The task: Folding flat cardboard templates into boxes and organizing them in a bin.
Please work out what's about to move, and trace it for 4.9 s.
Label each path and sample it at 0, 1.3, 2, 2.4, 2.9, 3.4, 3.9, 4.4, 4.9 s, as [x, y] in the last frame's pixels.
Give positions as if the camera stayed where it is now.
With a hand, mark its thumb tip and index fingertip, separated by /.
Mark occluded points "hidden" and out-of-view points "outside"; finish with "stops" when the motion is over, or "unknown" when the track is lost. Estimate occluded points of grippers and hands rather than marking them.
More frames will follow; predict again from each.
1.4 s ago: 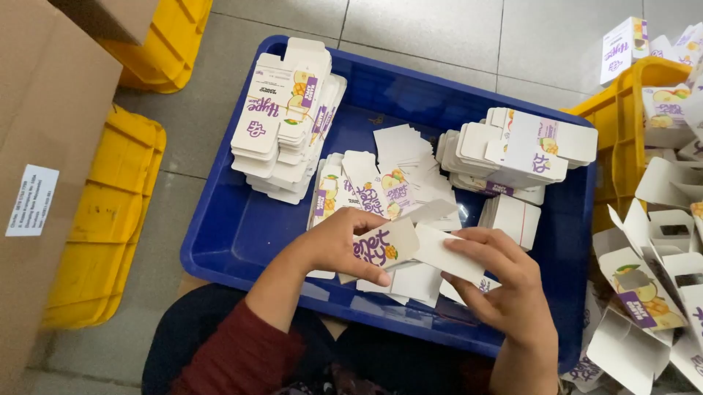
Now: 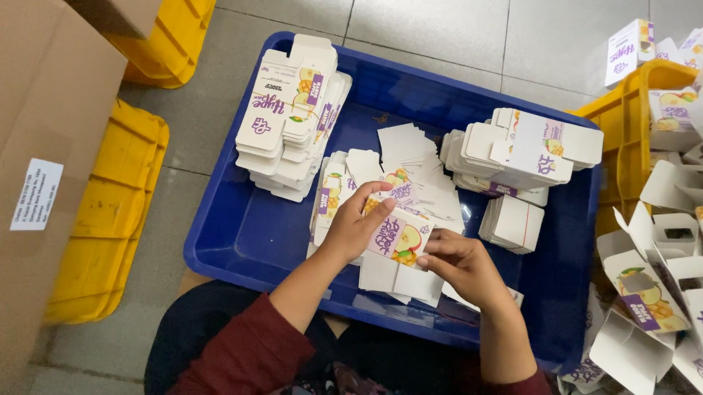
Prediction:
white and purple fruit-print carton: [398, 237] [402, 247] [476, 219] [515, 255] [508, 265] stops
white and purple fruit-print carton: [366, 173] [366, 173] [366, 173] [366, 173] [366, 173] [374, 200] [371, 173] [412, 193] [399, 208]
left hand: [396, 200]/[392, 189] [396, 207]/[398, 213] [404, 231]/[401, 194] [352, 173]/[349, 158] [349, 213]/[335, 195] [369, 209]/[364, 197] [375, 183]/[379, 172] [389, 199]/[399, 176] [410, 205]/[406, 181]
right hand: [415, 262]/[411, 246] [421, 268]/[412, 267] [458, 244]/[523, 191] [523, 279]/[519, 254] [411, 260]/[407, 220] [395, 268]/[387, 234] [376, 244]/[378, 214] [404, 214]/[452, 183] [416, 218]/[424, 187]

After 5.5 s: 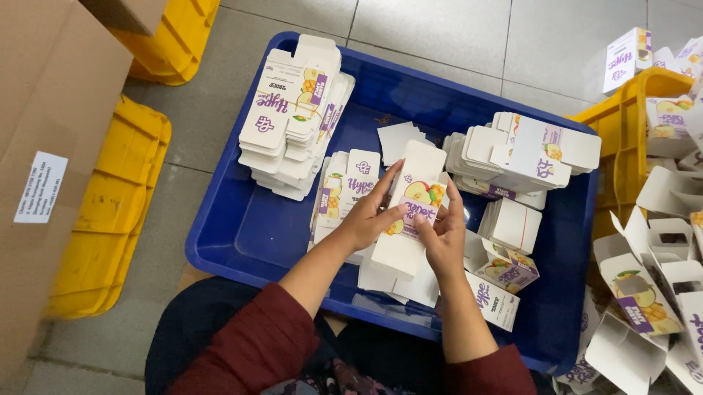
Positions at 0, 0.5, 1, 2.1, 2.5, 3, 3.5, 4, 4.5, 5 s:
white and purple fruit-print carton: [415, 207] [394, 215] [414, 220] [390, 231] [393, 231] [391, 231] [394, 230] [399, 229] [393, 228] [412, 238]
left hand: [409, 206]/[404, 159] [393, 184]/[396, 198] [414, 216]/[413, 176] [415, 233]/[411, 199] [413, 228]/[406, 195] [409, 228]/[405, 190] [410, 230]/[410, 192] [411, 221]/[410, 185] [409, 220]/[411, 189] [410, 219]/[415, 203]
right hand: [418, 216]/[448, 176] [409, 221]/[414, 196] [420, 218]/[445, 188] [438, 217]/[433, 205] [422, 220]/[424, 202] [431, 218]/[424, 201] [428, 217]/[423, 203] [412, 234]/[453, 194] [413, 230]/[433, 216] [415, 225]/[427, 215]

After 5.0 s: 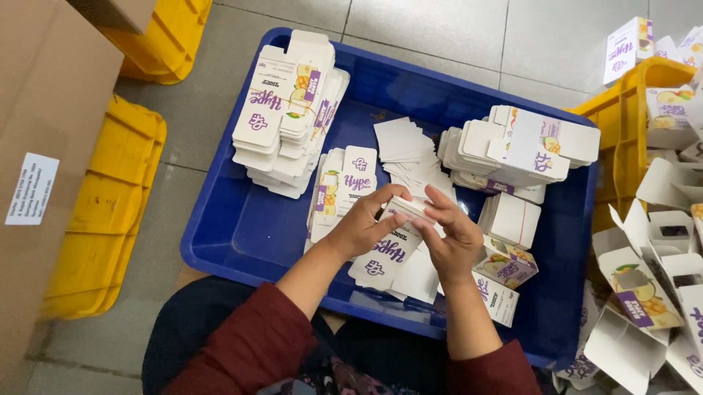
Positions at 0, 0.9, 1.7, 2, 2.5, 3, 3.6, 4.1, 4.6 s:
white and purple fruit-print carton: [394, 238] [397, 236] [403, 236] [398, 238] [423, 198] [388, 191] [388, 191] [402, 210] [402, 205]
plain white insert card: [417, 279] [417, 279] [417, 279] [417, 279] [417, 279] [417, 279] [414, 268] [428, 242] [425, 227]
left hand: [406, 216]/[411, 200] [411, 214]/[414, 189] [411, 215]/[410, 202] [410, 213]/[409, 202] [399, 188]/[384, 166] [395, 229]/[404, 189] [393, 227]/[402, 186] [396, 246]/[407, 223] [397, 241]/[406, 207]
right hand: [411, 222]/[423, 212] [413, 218]/[422, 212] [421, 218]/[442, 201] [420, 214]/[428, 208] [415, 225]/[429, 195] [415, 233]/[418, 213] [415, 261]/[415, 256] [439, 203]/[446, 196] [399, 227]/[420, 200]

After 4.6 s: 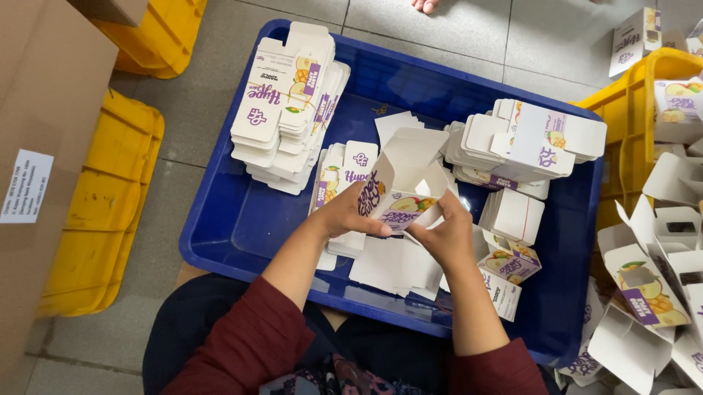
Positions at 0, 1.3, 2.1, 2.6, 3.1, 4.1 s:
white and purple fruit-print carton: [402, 200] [390, 197] [370, 184] [387, 202] [386, 214] [387, 224]
plain white insert card: [426, 223] [442, 209] [411, 217] [418, 222] hidden hidden
left hand: [397, 237]/[407, 202] [382, 225]/[378, 183] [370, 174]/[362, 161] [386, 183]/[373, 180] [379, 176]/[371, 187] [394, 180]/[388, 209]
right hand: [399, 222]/[421, 195] [425, 210]/[439, 193] [407, 227]/[411, 200] [399, 235]/[407, 218] [400, 242]/[397, 232] [415, 237]/[403, 237]

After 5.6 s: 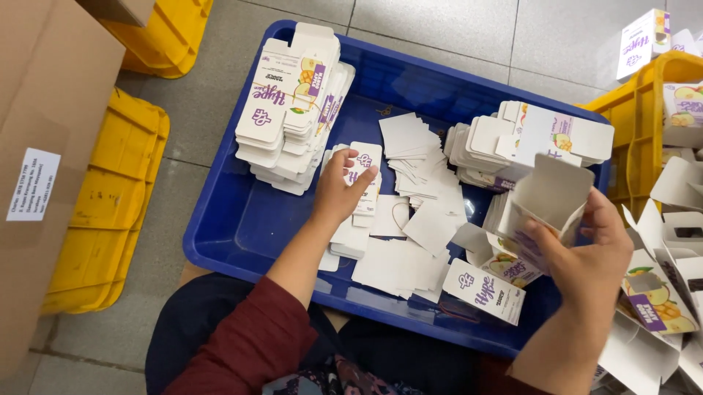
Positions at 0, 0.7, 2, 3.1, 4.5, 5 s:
white and purple fruit-print carton: [364, 178] [359, 180] [429, 184] [421, 184] [405, 217] [409, 221]
left hand: [373, 168]/[358, 157] [366, 222]/[358, 185] [372, 162]/[392, 181] [422, 228]/[388, 156] [419, 206]/[413, 179] [425, 223]/[422, 198]
right hand: [534, 221]/[575, 182] [522, 229]/[525, 220] [439, 196]/[443, 201] [416, 207]/[428, 190] [409, 218]/[439, 192] [452, 204]/[480, 193]

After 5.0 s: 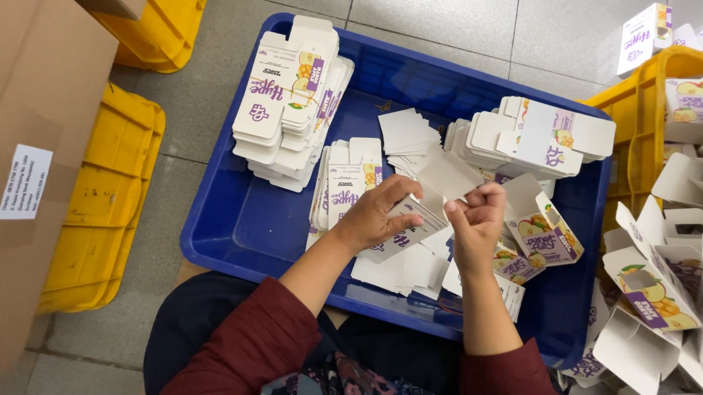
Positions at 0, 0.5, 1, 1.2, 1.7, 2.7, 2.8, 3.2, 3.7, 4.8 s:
white and purple fruit-print carton: [409, 222] [409, 216] [406, 220] [406, 220] [406, 220] [402, 230] [401, 230] [403, 230] [400, 218] [445, 200]
left hand: [424, 221]/[421, 195] [423, 224]/[416, 177] [422, 222]/[415, 187] [421, 220]/[413, 181] [422, 221]/[421, 182] [425, 219]/[423, 185] [425, 217]/[423, 188] [422, 216]/[418, 189] [403, 194]/[400, 174] [428, 218]/[434, 191]
right hand: [452, 201]/[480, 190] [462, 205]/[457, 184] [438, 209]/[437, 191] [439, 209]/[436, 191] [442, 212]/[433, 195] [428, 213]/[420, 190] [426, 213]/[418, 192] [427, 214]/[419, 193] [425, 229]/[460, 173] [411, 218]/[489, 162]

